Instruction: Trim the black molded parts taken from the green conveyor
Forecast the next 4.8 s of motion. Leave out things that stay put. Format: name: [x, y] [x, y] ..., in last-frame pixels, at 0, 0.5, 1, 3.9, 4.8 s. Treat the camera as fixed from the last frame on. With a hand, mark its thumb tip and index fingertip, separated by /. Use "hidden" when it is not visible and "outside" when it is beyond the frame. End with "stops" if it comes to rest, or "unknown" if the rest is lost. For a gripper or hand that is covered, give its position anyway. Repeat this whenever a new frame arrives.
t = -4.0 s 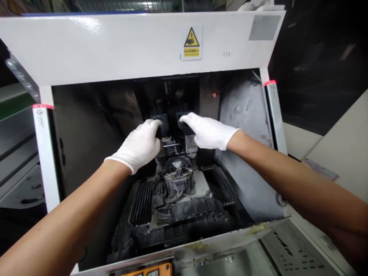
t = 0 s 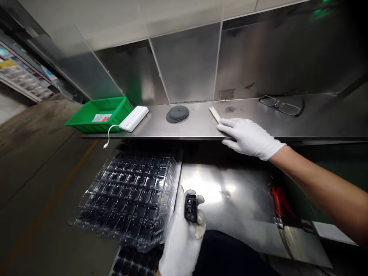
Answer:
black molded part: [191, 207] [188, 202] [184, 198] [192, 209] [192, 208]
white-handled trimming knife: [217, 118] [215, 119] [227, 134] [219, 209] [218, 211]
left hand: [191, 193]/[194, 193] [188, 190]/[194, 190] [175, 182]/[197, 195] [200, 205]/[196, 200] [202, 206]/[193, 197]
right hand: [224, 140]/[221, 131] [224, 140]/[222, 136] [229, 138]/[223, 138] [227, 224]/[234, 265] unknown

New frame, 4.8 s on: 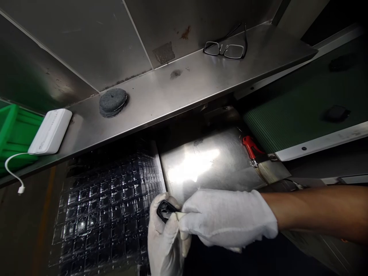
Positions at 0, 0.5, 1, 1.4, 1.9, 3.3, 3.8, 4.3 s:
black molded part: [167, 212] [169, 209] [185, 202] [189, 207] [193, 210] [196, 207] [189, 202] [183, 197]
white-handled trimming knife: [183, 218] [186, 216] [175, 220] hidden hidden [189, 195] [209, 164] [196, 175]
left hand: [177, 205]/[169, 194] [174, 207]/[165, 192] [197, 201]/[185, 186] [203, 202]/[201, 192] [201, 203]/[199, 200] [205, 198]/[201, 192] unknown

